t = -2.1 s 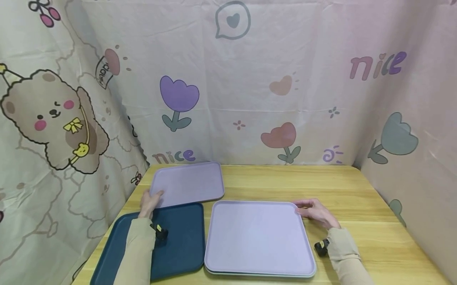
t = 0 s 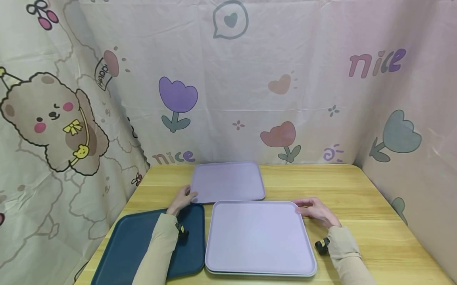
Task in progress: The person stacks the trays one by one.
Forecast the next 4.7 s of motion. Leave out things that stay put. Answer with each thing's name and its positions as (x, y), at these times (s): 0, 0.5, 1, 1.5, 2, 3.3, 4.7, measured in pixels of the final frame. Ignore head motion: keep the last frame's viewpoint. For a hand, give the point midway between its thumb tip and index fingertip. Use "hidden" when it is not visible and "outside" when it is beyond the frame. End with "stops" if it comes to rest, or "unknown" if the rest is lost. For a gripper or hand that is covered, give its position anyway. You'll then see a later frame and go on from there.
lavender plastic tray: (228, 182) (239, 181) (249, 181) (251, 181) stops
left hand: (188, 190) (199, 190) (208, 190) (211, 190) (208, 185) stops
right hand: (291, 210) (292, 209) (291, 209) (292, 208) (287, 184) (284, 179) (289, 184)

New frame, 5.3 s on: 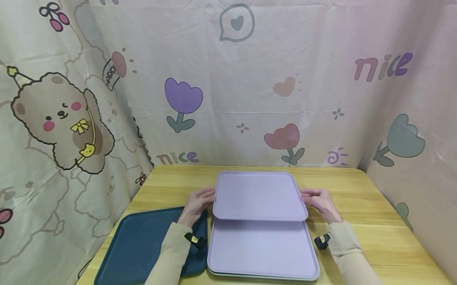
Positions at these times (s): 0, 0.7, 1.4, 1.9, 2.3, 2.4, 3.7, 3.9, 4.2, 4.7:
lavender plastic tray: (258, 195) (259, 209) (260, 221) (261, 229) (261, 232) (261, 232) (262, 235) stops
left hand: (210, 195) (208, 207) (207, 217) (207, 222) (207, 222) (208, 218) unknown
right hand: (298, 197) (302, 209) (302, 221) (306, 230) (306, 229) (304, 223) (297, 210) stops

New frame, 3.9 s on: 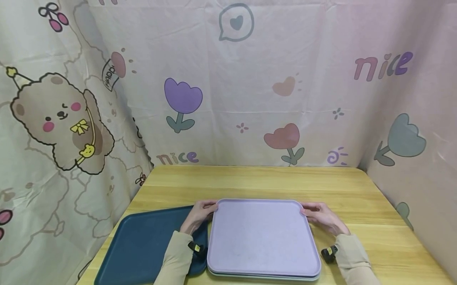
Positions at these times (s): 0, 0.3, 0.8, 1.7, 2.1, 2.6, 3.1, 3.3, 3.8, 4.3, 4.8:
dark teal plastic tray: (156, 241) (156, 241) (156, 241) (156, 241) (156, 241) (156, 241) (156, 241) (157, 237) (168, 216) stops
left hand: (214, 207) (214, 207) (214, 207) (213, 206) (200, 205) (185, 207) (186, 205) (185, 202) (191, 186) (169, 193) (133, 212)

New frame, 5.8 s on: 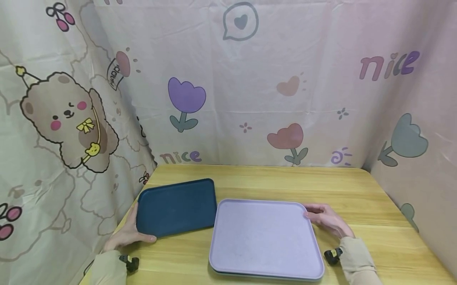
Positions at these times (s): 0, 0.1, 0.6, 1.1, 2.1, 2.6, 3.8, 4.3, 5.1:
dark teal plastic tray: (177, 207) (177, 206) (181, 197) (191, 189) (218, 183) (229, 183) (255, 182) stops
left hand: (138, 221) (139, 220) (140, 213) (151, 205) (178, 196) (191, 194) (211, 188) (211, 186) (209, 179)
right hand: (301, 212) (301, 212) (301, 212) (301, 212) (301, 213) (300, 213) (300, 212) (299, 208) (293, 183)

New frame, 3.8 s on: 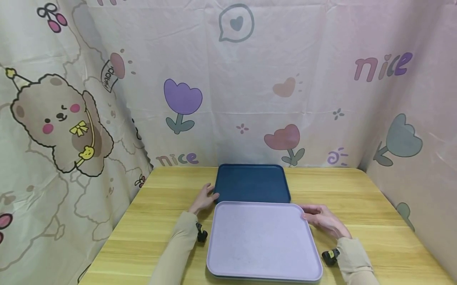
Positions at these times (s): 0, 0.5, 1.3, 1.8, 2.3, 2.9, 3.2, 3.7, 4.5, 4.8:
dark teal plastic tray: (252, 184) (252, 184) (252, 184) (252, 184) (253, 184) (254, 183) (255, 180) (256, 180) (260, 187) (259, 194)
right hand: (298, 213) (297, 209) (290, 184) (286, 183) (285, 183) (289, 183) (290, 182) (292, 180) (296, 186) (297, 192)

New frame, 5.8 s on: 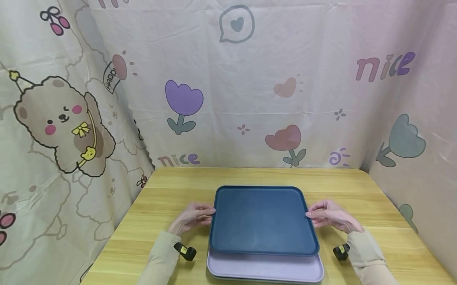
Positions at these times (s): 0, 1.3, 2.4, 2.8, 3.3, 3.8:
dark teal plastic tray: (262, 219) (263, 232) (264, 237) (264, 238) (264, 239) hidden
left hand: (209, 214) (212, 205) (215, 207) stops
right hand: (306, 217) (302, 210) stops

